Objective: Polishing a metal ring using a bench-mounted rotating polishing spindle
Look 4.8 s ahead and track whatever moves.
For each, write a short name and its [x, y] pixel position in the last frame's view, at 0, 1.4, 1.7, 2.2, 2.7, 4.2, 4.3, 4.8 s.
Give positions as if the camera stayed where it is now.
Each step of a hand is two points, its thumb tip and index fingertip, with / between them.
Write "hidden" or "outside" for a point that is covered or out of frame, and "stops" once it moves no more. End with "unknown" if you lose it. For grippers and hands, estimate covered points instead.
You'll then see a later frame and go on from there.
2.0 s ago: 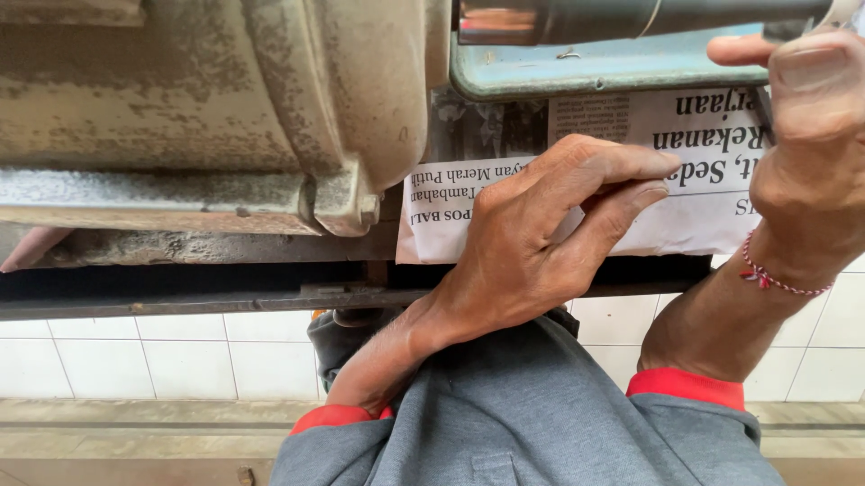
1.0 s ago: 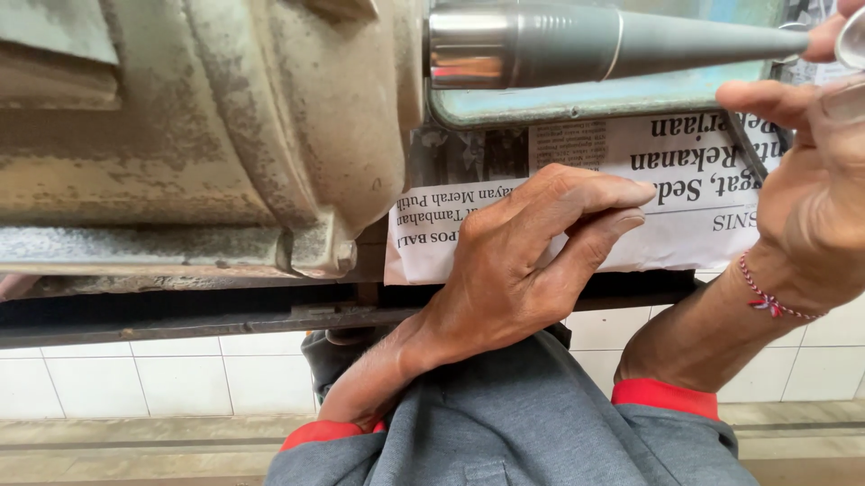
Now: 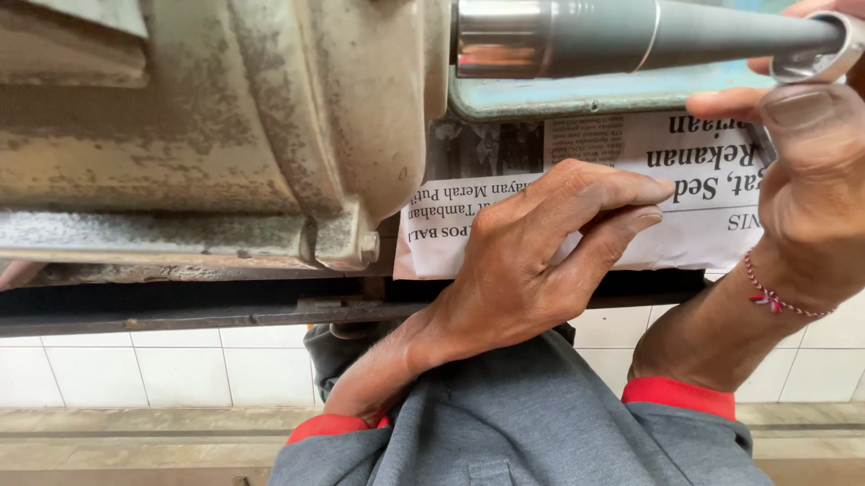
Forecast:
silver metal ring: [819, 47] [825, 43] [828, 40] [821, 48] [826, 41] [832, 44] [828, 43] [853, 35]
right hand: [780, 68]/[751, 68] [805, 88]/[726, 77] [809, 78]/[736, 81] [807, 93]/[749, 87] [823, 97]/[725, 69] [814, 91]/[756, 80] [817, 94]/[746, 71] [848, 62]/[816, 41]

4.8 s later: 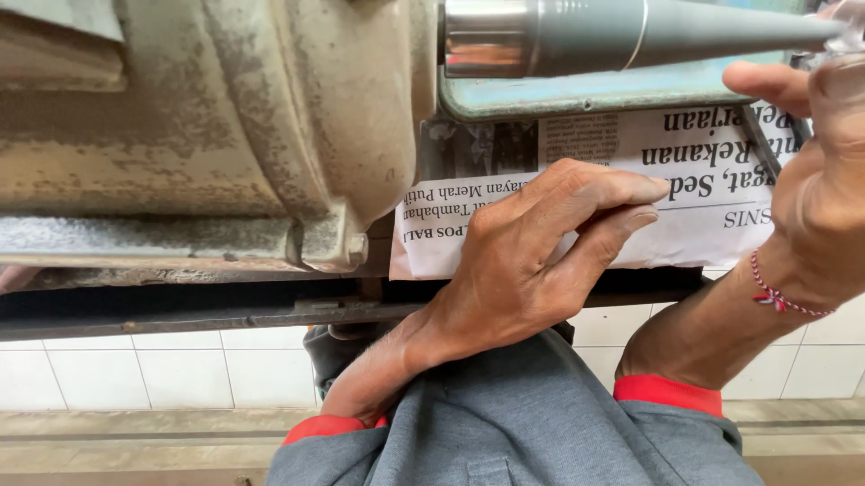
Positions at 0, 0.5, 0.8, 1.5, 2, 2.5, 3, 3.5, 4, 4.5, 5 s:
silver metal ring: [846, 30] [844, 40] [850, 52] outside [833, 60] [864, 67] outside [864, 31] [806, 33] [776, 35] [775, 30]
left hand: [645, 221]/[655, 194] [641, 221]/[655, 194] [643, 222]/[654, 194] [643, 214]/[659, 187] [647, 215]/[665, 189] [648, 216]/[665, 189] [651, 213]/[667, 187] [648, 213]/[668, 187] [652, 213]/[666, 187] [625, 186]/[623, 134] [583, 135]/[595, 80]
right hand: [841, 57]/[810, 36] [857, 71]/[820, 26] outside/[828, 33] [853, 74]/[857, 88] [810, 65]/[858, 68] [834, 68]/[853, 70] [853, 75]/[854, 51] [793, 49]/[805, 50] [755, 45]/[824, 29] [732, 41]/[808, 16] [726, 37]/[808, 5]

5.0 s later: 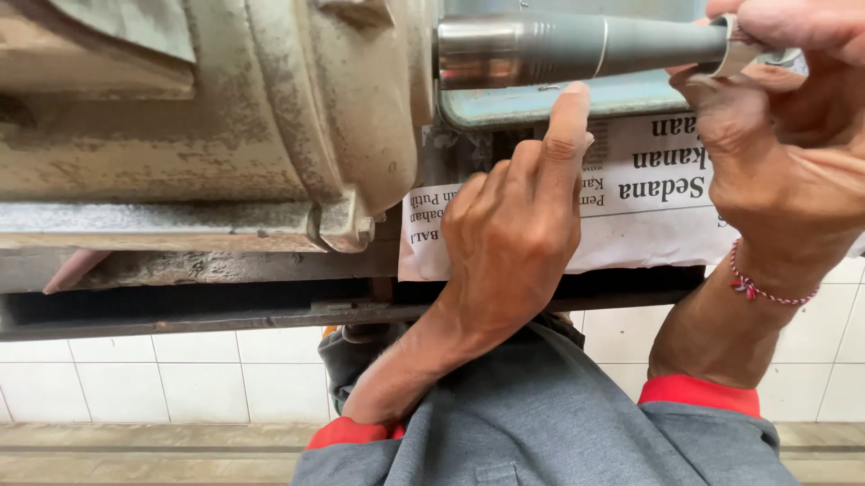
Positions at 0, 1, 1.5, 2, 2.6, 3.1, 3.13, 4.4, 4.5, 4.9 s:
silver metal ring: [733, 47] [736, 36] [744, 43] [750, 35] [814, 29] [845, 48] [846, 46] [759, 46] [765, 48] [775, 49]
left hand: [568, 144]/[575, 95] [597, 188]/[588, 147] [594, 189]/[589, 149] [595, 188]/[589, 150] [599, 193]/[590, 149] stops
right hand: [691, 54]/[758, 26] [704, 43]/[744, 14] [711, 53]/[754, 23] [726, 63]/[713, 53] [783, 57]/[783, 44] [798, 68]/[803, 77] [797, 68]/[806, 82] [732, 44]/[765, 28] [736, 47]/[770, 33] [738, 56]/[768, 41]

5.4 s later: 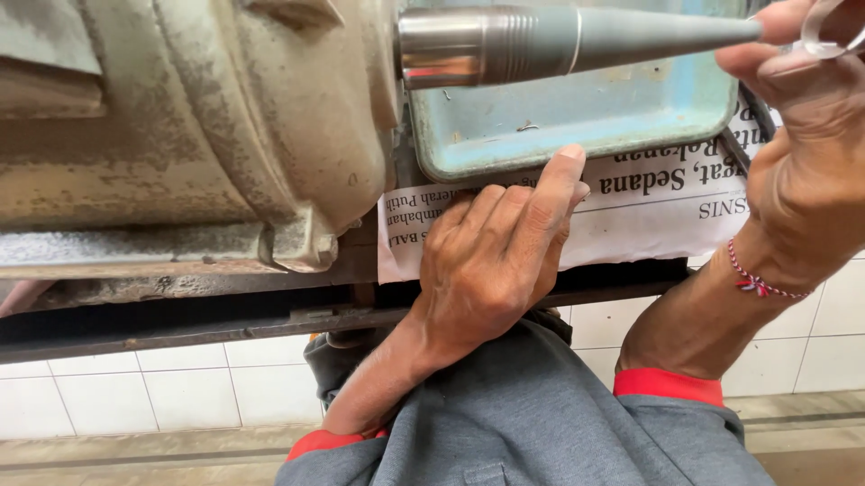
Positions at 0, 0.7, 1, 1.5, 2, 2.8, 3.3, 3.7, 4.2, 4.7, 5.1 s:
silver metal ring: [834, 27] [862, 34] outside [850, 13] [789, 37] [705, 30] [703, 30] [708, 29] [722, 26] [800, 7] [787, 11]
right hand: [761, 53]/[744, 57] [837, 52]/[839, 31] outside/[835, 19] outside/[850, 2] [762, 55]/[794, 7] [647, 39]/[714, 10] [646, 36]/[717, 8] [667, 40]/[726, 10] [702, 41]/[713, 28] [759, 35]/outside [744, 25]/[799, 5]

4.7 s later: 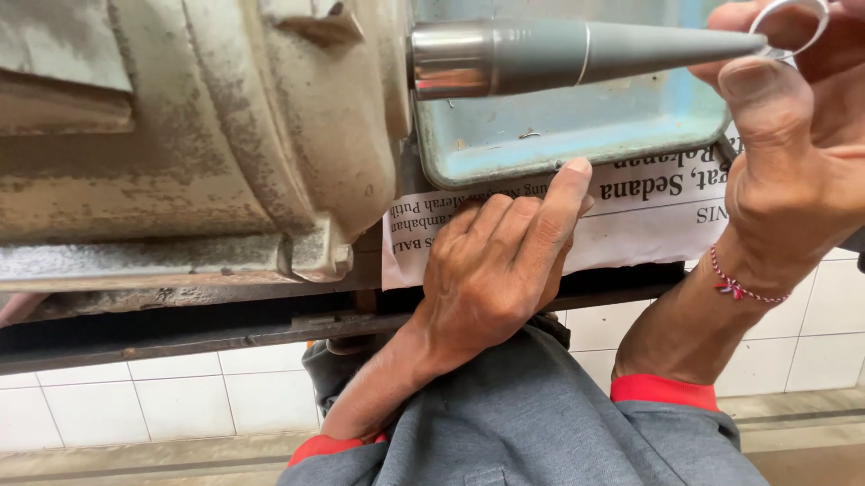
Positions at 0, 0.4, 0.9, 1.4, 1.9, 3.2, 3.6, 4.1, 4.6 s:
silver metal ring: [789, 26] [776, 29] [761, 29] [760, 29] [747, 40] [713, 44] [690, 43] stops
left hand: [582, 200]/[577, 160] [588, 199]/[581, 160] [588, 201]/[582, 159] [588, 200]/[581, 160] [586, 198]/[581, 158] [574, 206]/[582, 162] [558, 208]/[583, 164] stops
right hand: [750, 51]/[784, 14] [735, 41]/[788, 23] [756, 50]/[807, 15] [744, 57]/[810, 22] [708, 47]/[755, 25] [678, 53]/[739, 31] [657, 45]/[707, 32] [665, 54]/[692, 52] [665, 57]/[696, 34]

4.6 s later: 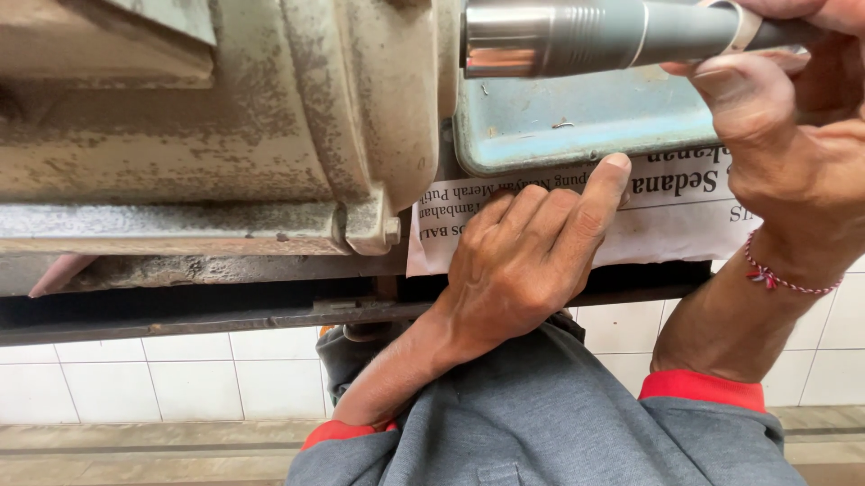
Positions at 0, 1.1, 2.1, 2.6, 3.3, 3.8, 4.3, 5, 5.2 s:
silver metal ring: [733, 28] hidden outside [843, 54] [747, 39] [739, 35] [736, 34] stops
left hand: [592, 199]/[616, 159] [622, 199]/[621, 163] [616, 197]/[622, 161] [597, 200]/[616, 159] [587, 201]/[618, 161] [585, 200]/[617, 162] [589, 199]/[617, 161] stops

